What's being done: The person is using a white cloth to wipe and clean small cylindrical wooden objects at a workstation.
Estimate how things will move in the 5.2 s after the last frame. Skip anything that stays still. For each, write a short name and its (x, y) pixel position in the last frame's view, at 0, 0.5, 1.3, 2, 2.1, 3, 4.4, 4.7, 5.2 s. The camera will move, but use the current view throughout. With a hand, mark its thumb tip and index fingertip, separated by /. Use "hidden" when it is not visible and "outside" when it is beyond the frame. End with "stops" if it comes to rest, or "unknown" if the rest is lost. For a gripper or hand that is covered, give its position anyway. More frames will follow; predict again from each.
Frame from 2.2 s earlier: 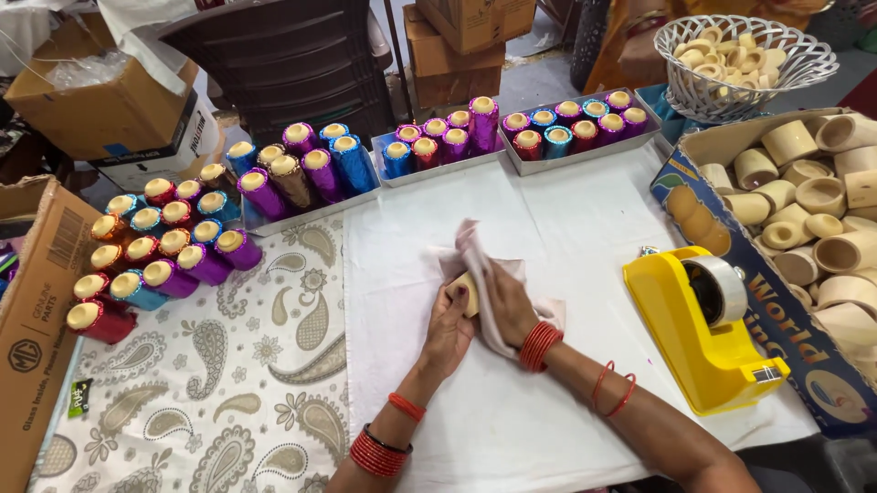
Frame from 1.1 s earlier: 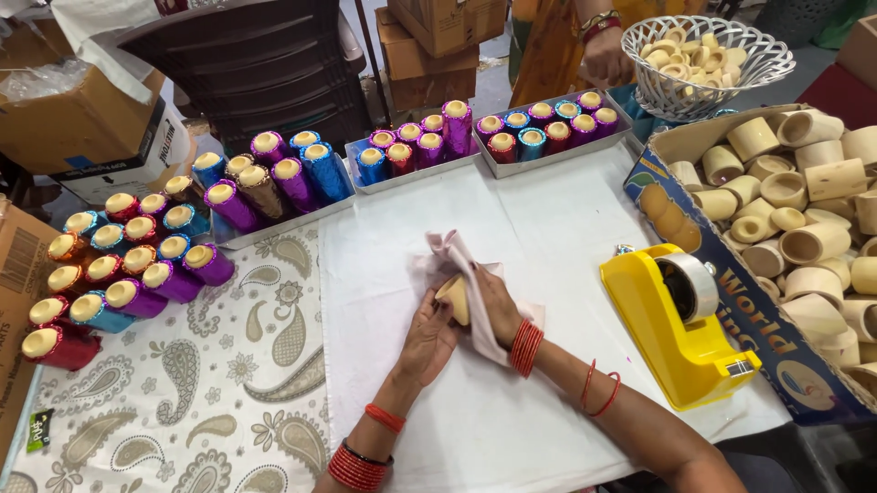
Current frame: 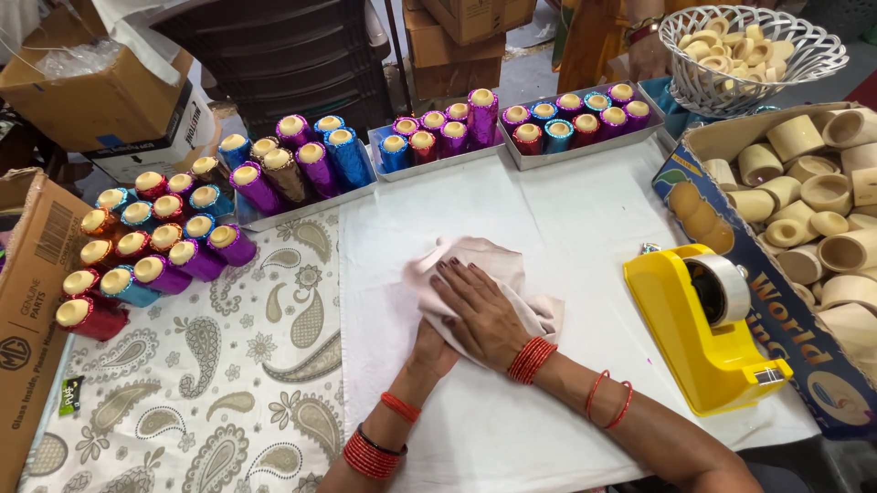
white cloth: (485, 281) (464, 276) (482, 275) (489, 279) (479, 279) (467, 279) (467, 270) (471, 282) (471, 268)
left hand: (431, 291)/(454, 272) (456, 294)/(458, 271) (445, 293)/(457, 279) (442, 294)/(458, 276) (444, 294)/(457, 273) (458, 293)/(470, 274) (462, 294)/(473, 270) (459, 292)/(457, 268) (468, 293)/(471, 271)
right hand: (447, 313)/(440, 271) (473, 279)/(465, 259) (444, 308)/(443, 262) (441, 311)/(438, 267) (443, 306)/(435, 266) (474, 266)/(463, 242) (486, 257)/(468, 257) (456, 285)/(448, 251) (488, 249)/(467, 244)

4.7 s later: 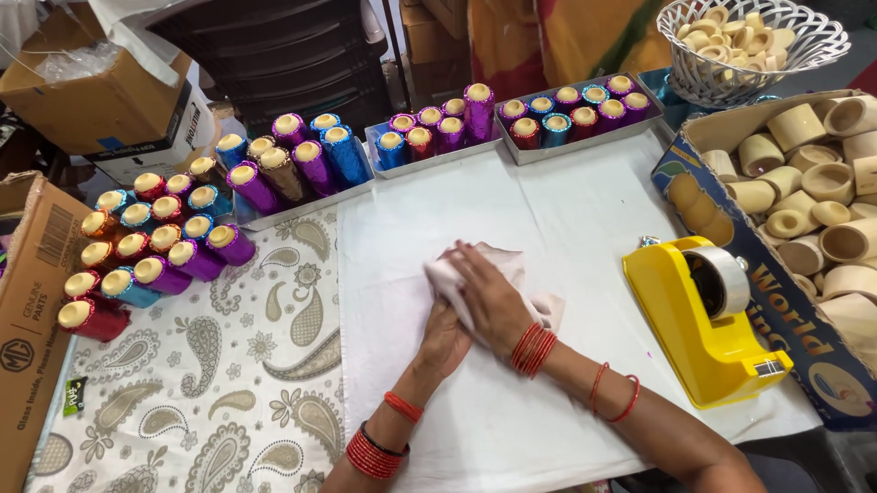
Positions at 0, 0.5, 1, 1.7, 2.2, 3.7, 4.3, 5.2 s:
small wooden cylinder: (478, 296) (482, 300) hidden hidden hidden (482, 294) (438, 276) (458, 282)
left hand: (462, 291)/(459, 267) (470, 292)/(474, 270) (476, 300)/(477, 269) (456, 294)/(457, 270) (461, 297)/(470, 272) (480, 305)/(474, 270) (456, 287)/(437, 259) (472, 293)/(450, 274)
right hand: (458, 284)/(450, 250) (491, 247)/(470, 243) (482, 261)/(474, 228) (453, 297)/(461, 243) (473, 284)/(478, 240) (506, 239)/(486, 233) (478, 274)/(469, 248) (497, 261)/(474, 245)

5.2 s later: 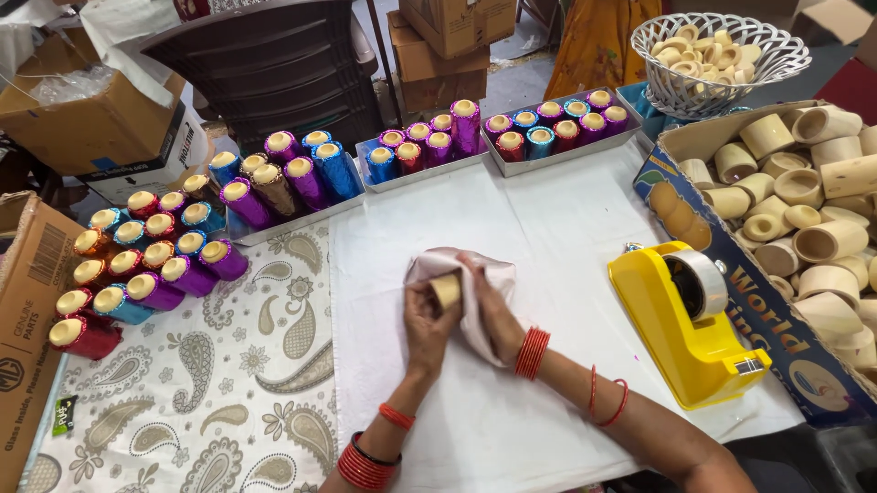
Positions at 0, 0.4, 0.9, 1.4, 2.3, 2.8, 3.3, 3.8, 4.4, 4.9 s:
white cloth: (471, 290) (464, 271) (462, 292) (460, 285) (465, 272) (451, 281) (483, 300) (457, 282) (475, 281) (476, 286)
small wooden cylinder: (445, 289) (468, 300) (431, 287) (425, 276) (467, 292) (463, 294) (460, 295) (451, 301) (461, 282) (458, 288)
left hand: (459, 299)/(438, 281) (478, 316)/(460, 292) (443, 297)/(428, 278) (441, 280)/(422, 270) (476, 305)/(459, 278) (443, 293)/(446, 282) (470, 312)/(455, 280) (464, 304)/(461, 293) (459, 291)/(445, 269) (469, 305)/(454, 275)
right hand: (482, 268)/(460, 253) (492, 254)/(467, 243) (474, 275)/(455, 252) (472, 271)/(458, 248) (500, 243)/(466, 239) (450, 298)/(447, 258) (476, 259)/(462, 282) (478, 280)/(472, 269) (482, 256)/(471, 267) (478, 262)/(473, 267)

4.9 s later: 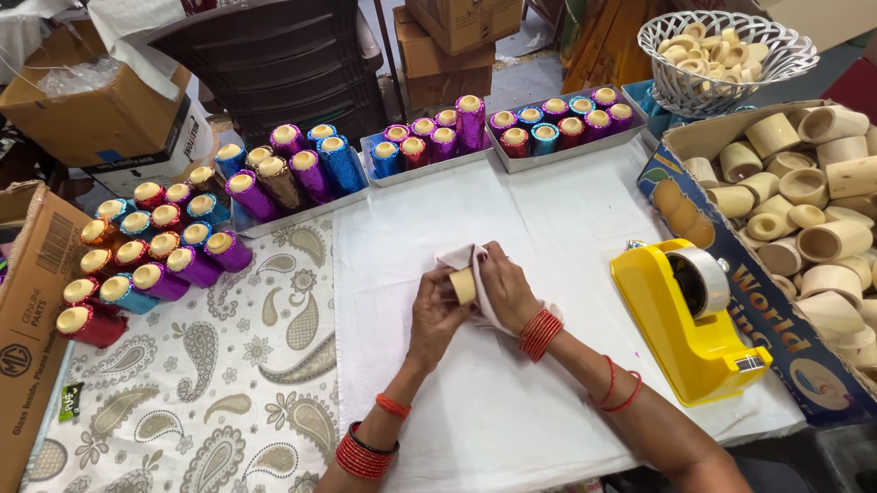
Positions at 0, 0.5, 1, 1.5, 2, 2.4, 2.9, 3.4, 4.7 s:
white cloth: (481, 283) (481, 286) (483, 279) (463, 288) (467, 284) (489, 278) (443, 272) (470, 278) (476, 285)
left hand: (474, 303)/(459, 272) (468, 295)/(459, 267) (474, 306)/(459, 273) (447, 286)/(454, 284) (454, 291)/(466, 282) (461, 297)/(468, 279) (448, 290)/(447, 273) (455, 294)/(454, 269) (461, 296)/(460, 269)
right hand: (483, 259)/(479, 264) (484, 264)/(480, 262) (487, 254)/(479, 263) (464, 286)/(468, 269) (477, 283)/(475, 270) (496, 244)/(487, 258) (448, 300)/(442, 263) (477, 256)/(452, 248) (486, 266)/(476, 232)

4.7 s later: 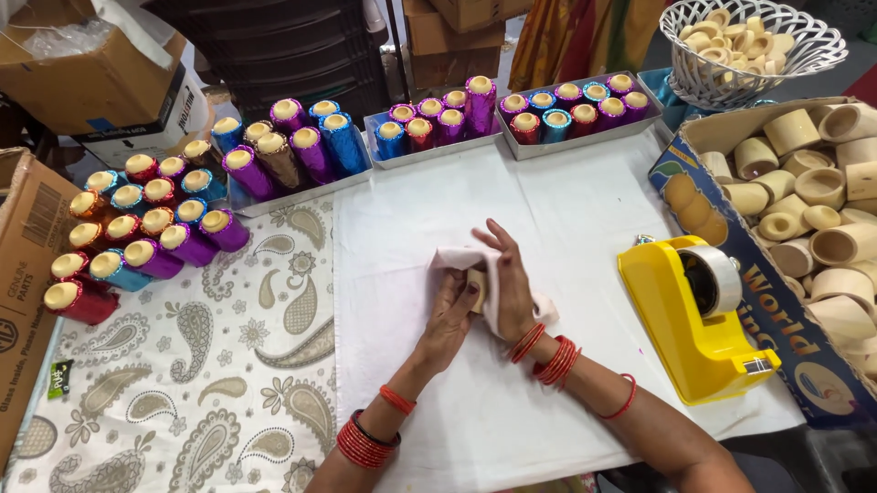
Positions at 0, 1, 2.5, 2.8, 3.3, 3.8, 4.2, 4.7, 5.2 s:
white cloth: (486, 277) (449, 266) (472, 270) (465, 264) (465, 266) (469, 268) (475, 280) stops
small wooden cylinder: (476, 289) (425, 277) (442, 268) (433, 274) (435, 273) (440, 260) (447, 261) stops
left hand: (469, 287)/(468, 258) (435, 269)/(431, 259) (440, 274)/(433, 250) (424, 264)/(435, 276) (424, 261)/(434, 273) (439, 265)/(437, 255) (454, 275)/(445, 247) (456, 281)/(441, 243) (457, 278)/(438, 246)
right hand: (499, 258)/(488, 222) (453, 291)/(451, 258) (460, 288)/(461, 266) (457, 295)/(460, 268) (458, 295)/(461, 270) (465, 287)/(467, 263) stops

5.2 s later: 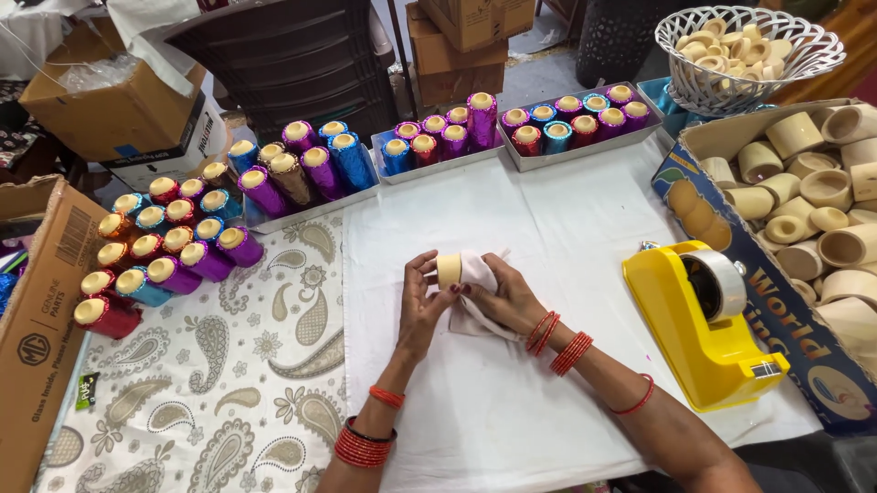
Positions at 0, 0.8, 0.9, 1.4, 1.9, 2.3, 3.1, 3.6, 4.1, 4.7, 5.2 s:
white cloth: (477, 292) (465, 280) (462, 278) (462, 277) (462, 280) (467, 284) (478, 292) (479, 292) (477, 292) (451, 269) (491, 288)
small wooden cylinder: (448, 270) (436, 284) (436, 283) (437, 283) (435, 282) (440, 282) (448, 271) (448, 271) (447, 269) (426, 284) (455, 267)
left hand: (455, 285)/(436, 254) (423, 268)/(440, 285) (420, 269)/(439, 283) (426, 272)/(444, 284) (422, 270)/(440, 285) (429, 273)/(445, 285) (452, 283)/(443, 259) (448, 278)/(444, 259) (452, 280)/(444, 258) (421, 265)/(433, 281) (454, 289)/(443, 252)
right hand: (462, 292)/(462, 275) (458, 307)/(459, 282) (460, 306)/(461, 281) (462, 305)/(462, 280) (459, 308)/(459, 284) (461, 299)/(461, 276) (463, 287)/(462, 276) (465, 287)/(462, 275) (463, 288)/(461, 275) (467, 299)/(451, 280) (491, 269)/(467, 264)

